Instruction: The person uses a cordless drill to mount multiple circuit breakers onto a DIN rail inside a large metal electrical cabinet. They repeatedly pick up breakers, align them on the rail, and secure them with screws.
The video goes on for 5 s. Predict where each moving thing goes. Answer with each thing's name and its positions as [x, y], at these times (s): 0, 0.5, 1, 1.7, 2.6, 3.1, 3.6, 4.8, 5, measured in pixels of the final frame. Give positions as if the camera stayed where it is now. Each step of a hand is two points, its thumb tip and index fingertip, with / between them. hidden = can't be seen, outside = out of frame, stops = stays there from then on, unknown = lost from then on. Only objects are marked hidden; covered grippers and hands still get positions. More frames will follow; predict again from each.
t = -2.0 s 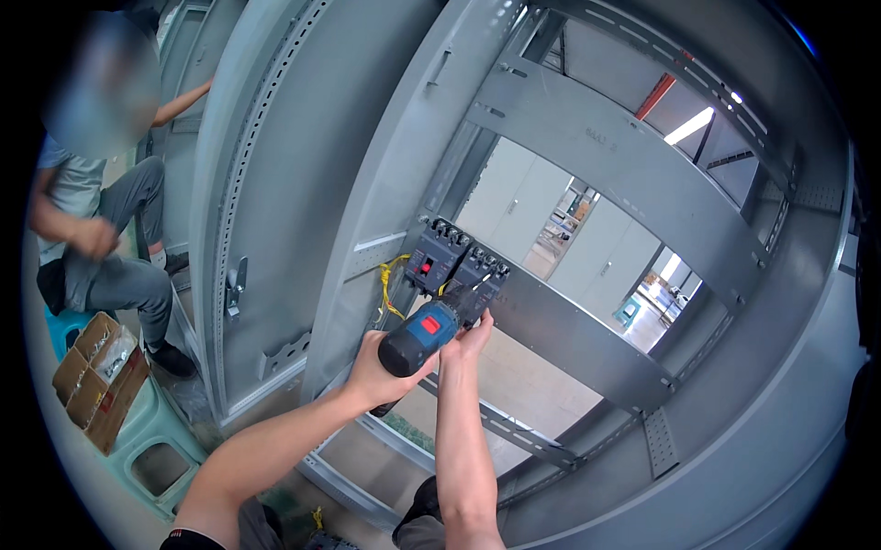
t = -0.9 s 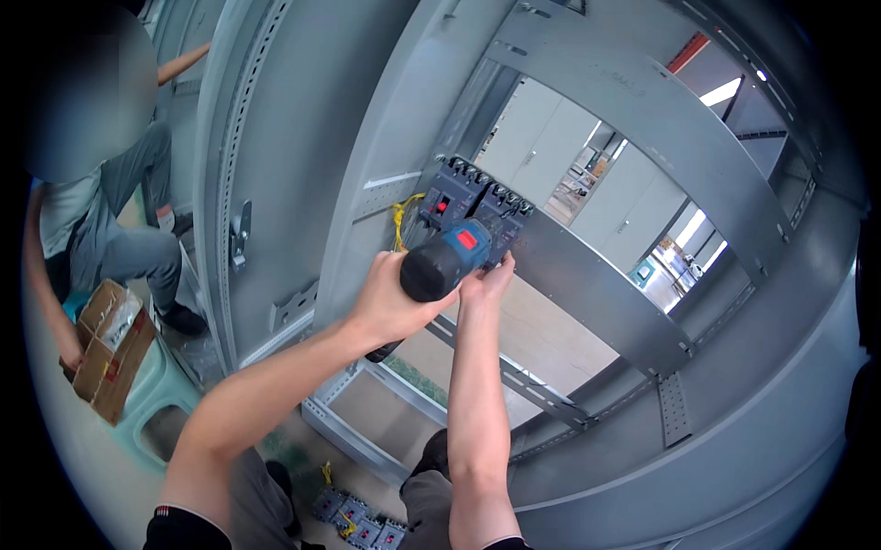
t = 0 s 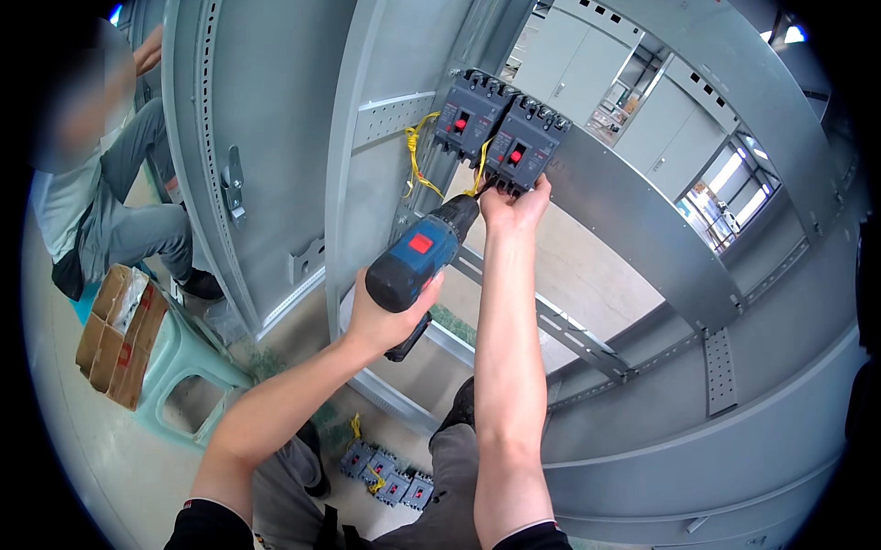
blue cordless drill: [416, 261] [418, 266] [411, 252] [407, 235] [394, 229] [413, 194] [439, 181] [428, 170] [334, 319]
gray circuit breaker with yellow wires: [524, 144] [525, 147] [524, 148] [507, 183] [522, 149] [525, 145] [523, 140] [499, 121] hidden
left hand: [438, 278]/[431, 282] [442, 283]/[437, 285] [438, 277]/[430, 272] [437, 259]/[429, 260] [434, 254]/[430, 262] [461, 224]/[448, 215] [478, 213]/[466, 209] [461, 224]/[460, 218] [397, 341]/[398, 321]
right hand: [540, 172]/[522, 148] [538, 169]/[523, 143] [538, 167]/[526, 139] [537, 154]/[527, 132] [536, 167]/[523, 143] [533, 169]/[517, 147] [531, 168]/[514, 144] [514, 157]/[494, 141] [540, 188]/[521, 181]

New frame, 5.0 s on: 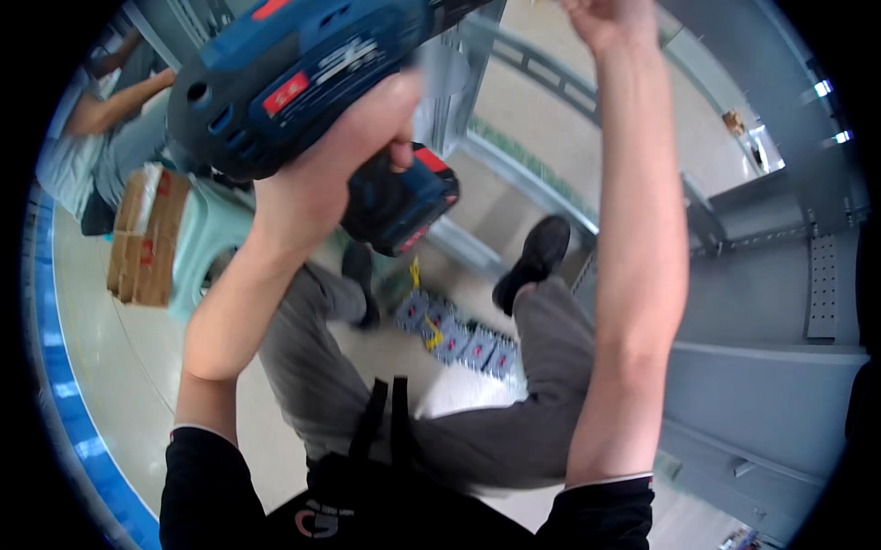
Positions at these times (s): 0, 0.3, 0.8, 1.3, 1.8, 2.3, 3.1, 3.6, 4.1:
blue cordless drill: [303, 76] [344, 169] [307, 188] [293, 194] [285, 192] [305, 199] [328, 190] [367, 67] outside
gray circuit breaker with yellow wires: [414, 311] [414, 311] [414, 311] [413, 310] [406, 301] [392, 293] outside outside outside
left hand: [403, 88]/[414, 79] [372, 186]/[377, 181] [337, 200]/[337, 193] [324, 205]/[327, 200] [318, 200]/[320, 202] [332, 208]/[333, 202] [349, 202]/[344, 207] [422, 92]/[416, 79] outside
right hand: outside [555, 68]/[537, 63] [429, 321]/[422, 337] [415, 317]/[412, 333] [425, 321]/[407, 320] [419, 307]/[406, 307] [669, 14]/outside [674, 1]/outside outside

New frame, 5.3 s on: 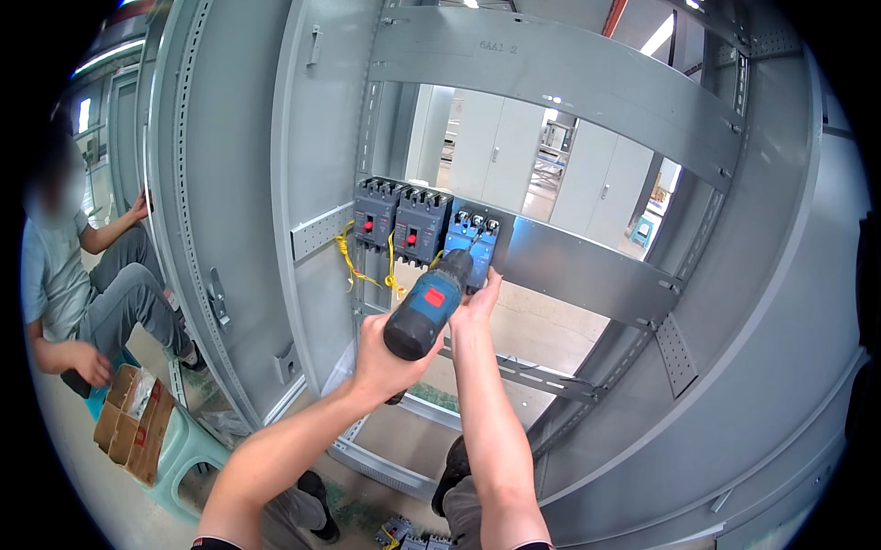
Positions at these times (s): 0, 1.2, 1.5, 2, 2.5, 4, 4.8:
blue cordless drill: [427, 311] [423, 289] [417, 285] [417, 295] [418, 283] [414, 326] [396, 355]
left hand: [437, 328]/[428, 330] [436, 310]/[424, 309] [431, 312]/[421, 308] [434, 318]/[424, 313] [434, 303]/[425, 305] [431, 349]/[420, 342] [414, 368]/[406, 370]

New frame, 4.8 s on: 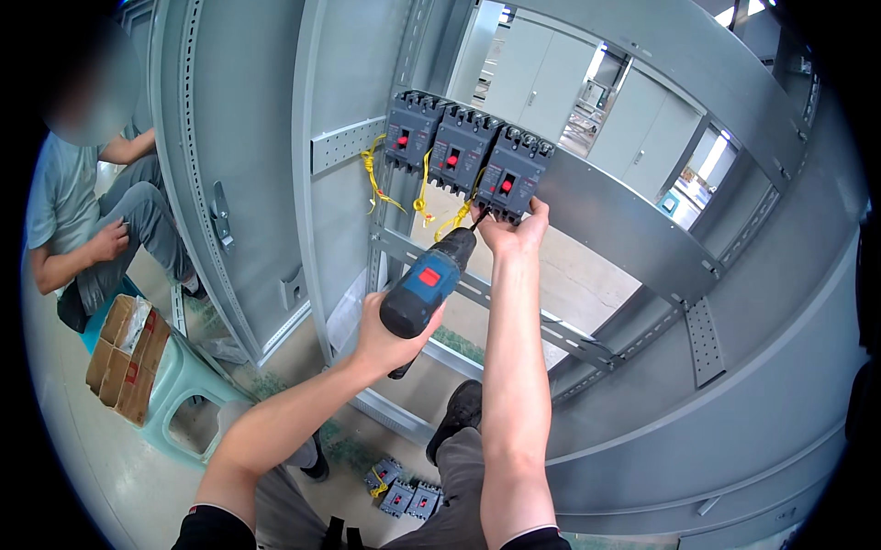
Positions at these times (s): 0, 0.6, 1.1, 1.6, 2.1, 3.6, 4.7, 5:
blue cordless drill: [423, 290] [439, 284] [441, 283] [444, 275] [475, 218] [212, 400] [210, 391] [210, 387]
left hand: [441, 308]/[431, 309] [446, 314]/[432, 301] [446, 303]/[435, 299] [471, 297]/[466, 291] [492, 248]/[481, 237] [199, 389]/[223, 392] [196, 392]/[221, 401] [200, 393]/[222, 404]
right hand: [533, 192]/[512, 178] [537, 192]/[517, 179] [536, 193]/[516, 178] [532, 195]/[511, 182] [536, 191]/[512, 177] [408, 377]/[397, 378] [381, 474]/[385, 478] [388, 485]/[377, 497]

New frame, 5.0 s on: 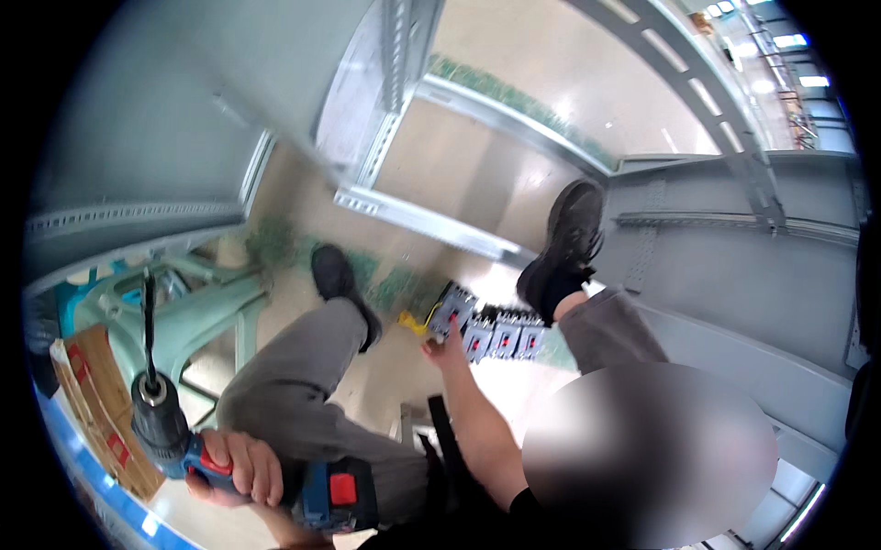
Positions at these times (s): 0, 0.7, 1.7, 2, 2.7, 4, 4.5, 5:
blue cordless drill: [186, 451] [195, 418] [226, 405] [247, 396] outside hidden hidden hidden
gray circuit breaker with yellow wires: [452, 311] [426, 300] [449, 302] [588, 250] hidden hidden hidden hidden
left hand: [186, 482]/[218, 461] [215, 482]/[254, 440] [256, 424]/[287, 391] [284, 412]/[309, 382] outside/[703, 525] unknown
right hand: [452, 317]/[438, 328] [428, 304]/[435, 313] [447, 308]/[437, 304] [577, 250]/[559, 241] unknown

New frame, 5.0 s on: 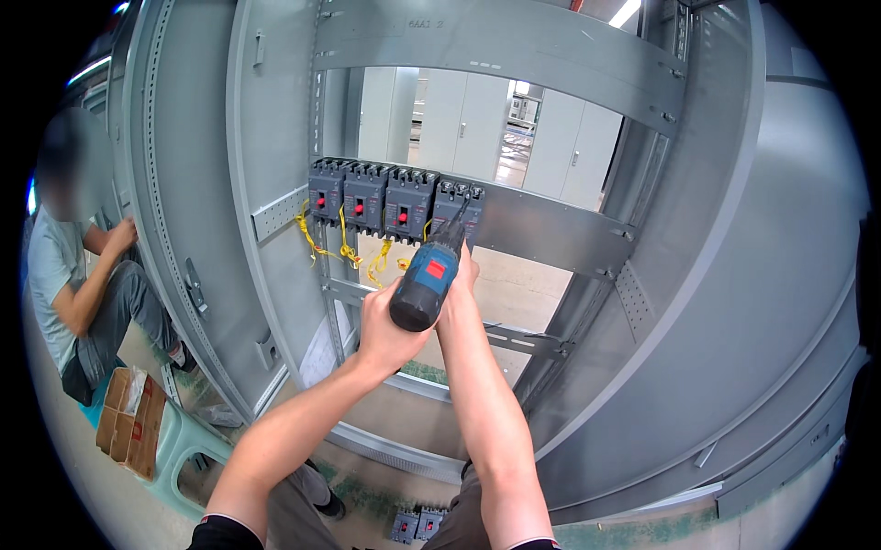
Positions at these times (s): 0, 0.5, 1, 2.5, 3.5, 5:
blue cordless drill: [427, 283] [425, 282] [431, 287] [425, 277] [428, 267] [435, 262]
left hand: [435, 309]/[424, 294] [436, 308]/[425, 293] [439, 300]/[426, 300] [438, 295]/[426, 294] [438, 289]/[425, 286] [445, 283]/[436, 276]

